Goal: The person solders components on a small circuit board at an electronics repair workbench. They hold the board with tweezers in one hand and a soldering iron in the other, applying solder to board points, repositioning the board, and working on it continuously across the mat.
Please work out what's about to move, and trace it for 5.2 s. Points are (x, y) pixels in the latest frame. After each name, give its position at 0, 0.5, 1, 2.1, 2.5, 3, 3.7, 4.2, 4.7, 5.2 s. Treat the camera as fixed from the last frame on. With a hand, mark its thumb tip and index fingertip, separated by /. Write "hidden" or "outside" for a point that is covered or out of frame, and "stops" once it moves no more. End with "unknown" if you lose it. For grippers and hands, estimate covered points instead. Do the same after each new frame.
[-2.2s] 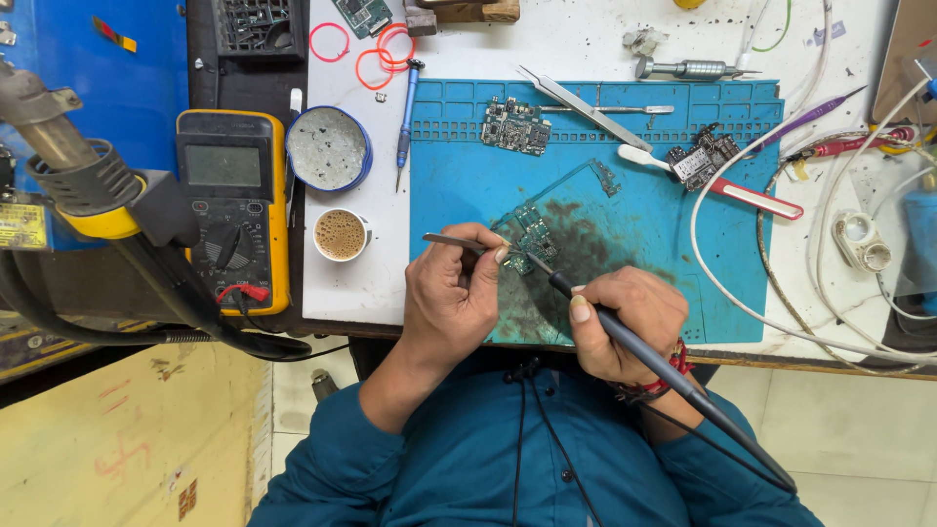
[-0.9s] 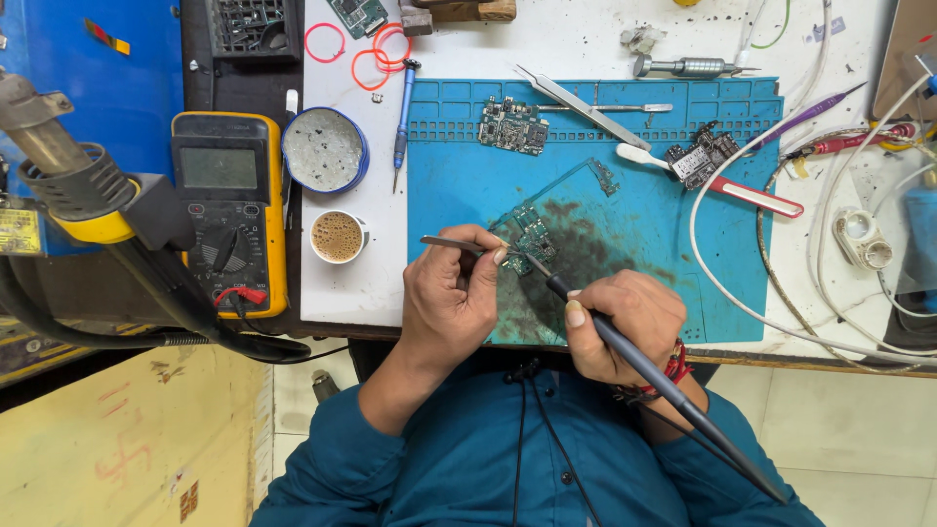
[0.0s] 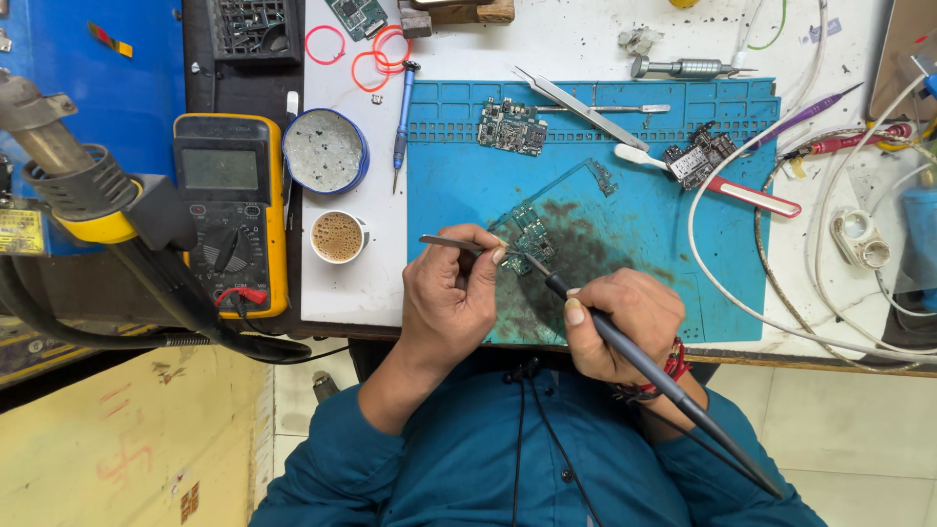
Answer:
soldering iron: (609, 332) (608, 332) (608, 333) (609, 332) (608, 334) (609, 333) (609, 333) (628, 300) (618, 330) (614, 329)
right hand: (572, 297)/(584, 295) (572, 298)/(584, 297) (573, 300)/(585, 298) (574, 298)/(586, 296) (573, 297)/(584, 295) (573, 298)/(585, 299) (573, 299)/(584, 299) (591, 281)/(622, 263) (577, 295)/(583, 293) (575, 291)/(580, 291)

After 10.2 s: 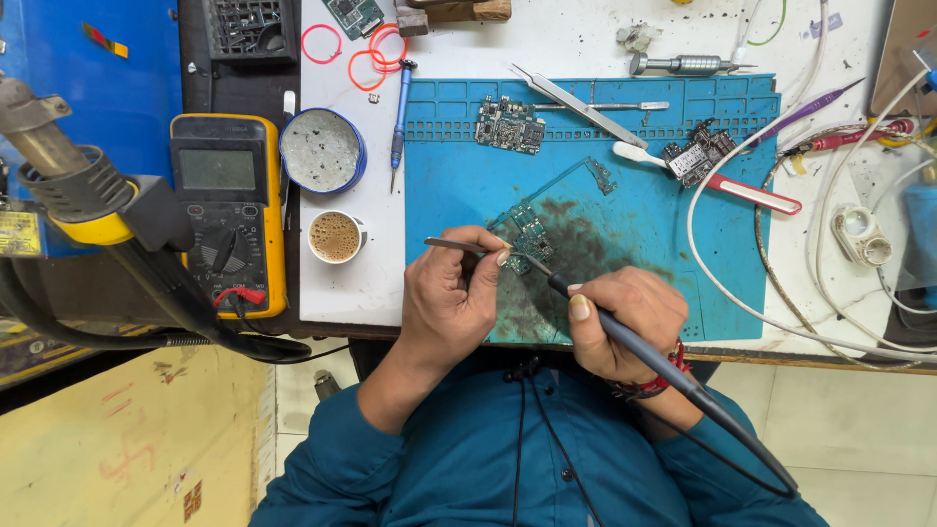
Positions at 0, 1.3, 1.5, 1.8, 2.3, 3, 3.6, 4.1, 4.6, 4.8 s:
soldering iron: (616, 328) (617, 328) (618, 329) (617, 329) (617, 329) (580, 281) (563, 278) (565, 279) (597, 272) (619, 281)
dark metal tweezers: (466, 246) (465, 246) (465, 246) (464, 246) (464, 246) (444, 246) (443, 251) (440, 236) (461, 232) (465, 232)
small green circuit board: (521, 240) (522, 240) (522, 240) (522, 240) (521, 240) (523, 237) (514, 245) (512, 261) (525, 261) (527, 258)
clear glass plate: (567, 243) (567, 243) (567, 243) (567, 243) (567, 243) (563, 242) (540, 225) (523, 250) (520, 270) (517, 269)
left hand: (502, 251)/(499, 243) (502, 251)/(497, 243) (502, 251)/(497, 242) (502, 250)/(497, 241) (502, 250)/(497, 242) (485, 244)/(476, 235) (483, 249)/(475, 240) (483, 237)/(478, 228) (503, 233)/(497, 227) (507, 234)/(502, 228)
right hand: (577, 290)/(583, 291) (577, 290)/(583, 290) (578, 290)/(584, 290) (577, 290)/(583, 291) (578, 290)/(584, 290) (534, 269)/(561, 228) (552, 271)/(541, 229) (543, 262)/(543, 227) (561, 254)/(591, 215) (591, 241)/(619, 212)

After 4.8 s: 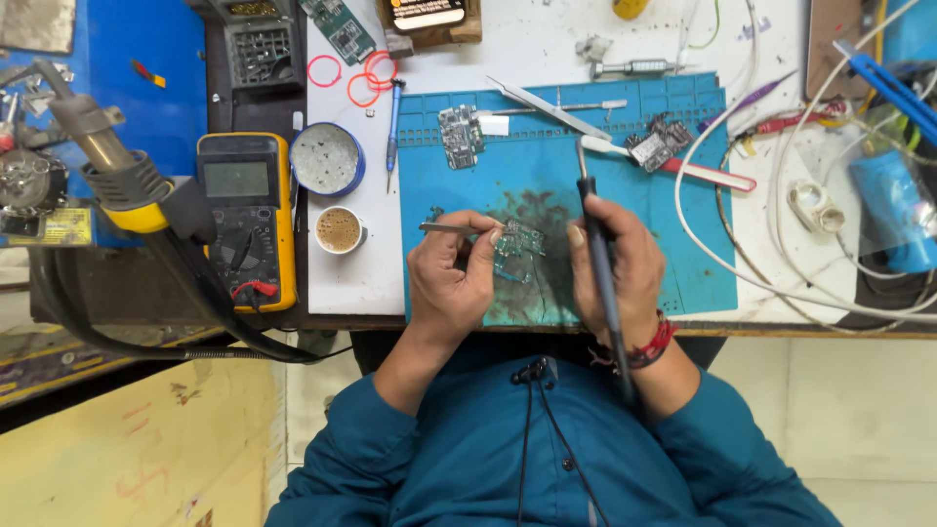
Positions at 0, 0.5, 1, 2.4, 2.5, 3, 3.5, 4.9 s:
soldering iron: (600, 263) (626, 289) (624, 292) (619, 295) stops
dark metal tweezers: (457, 228) (474, 243) stops
left hand: (495, 228)/(491, 223) (506, 242)/(500, 237) stops
right hand: (572, 229)/(595, 201) (586, 262)/(591, 261) (583, 265)/(589, 268) stops

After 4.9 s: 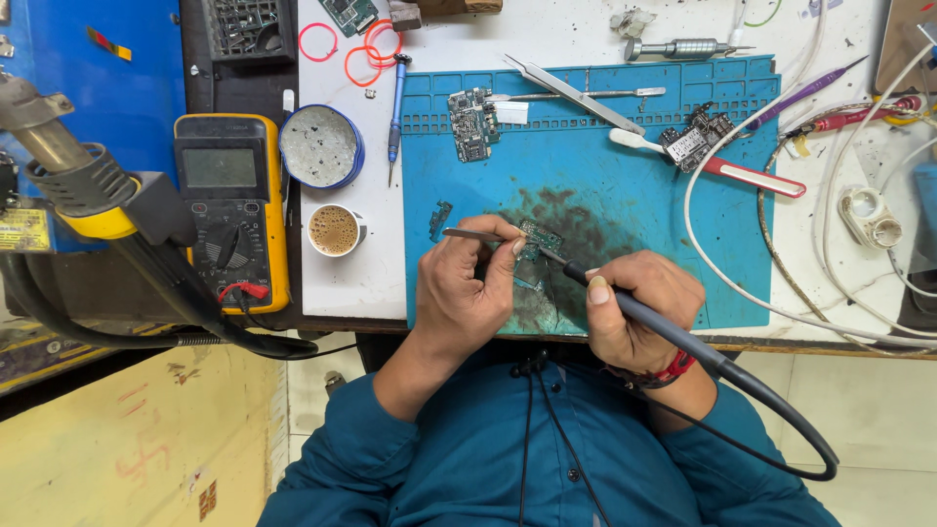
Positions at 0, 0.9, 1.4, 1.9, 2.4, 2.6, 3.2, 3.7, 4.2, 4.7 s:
soldering iron: (637, 309) (567, 280) (561, 279) (567, 267) (626, 274) (643, 295) (639, 301) stops
dark metal tweezers: (482, 237) (435, 247) (417, 251) (441, 240) (462, 239) stops
small green circuit board: (534, 253) (516, 263) (510, 261) (519, 240) stops
clear glass plate: (515, 261) (522, 255) (530, 252) (546, 237) (550, 229) stops
left hand: (517, 238)/(513, 233) (480, 242)/(470, 235) (466, 244)/(453, 237) (483, 240)/(475, 231) (503, 239)/(497, 231) stops
right hand: (596, 273)/(603, 281) (547, 273)/(538, 236) (532, 274)/(534, 236) (532, 274)/(544, 215) (589, 251)/(609, 230) (601, 265)/(606, 263) (593, 271)/(600, 276) stops

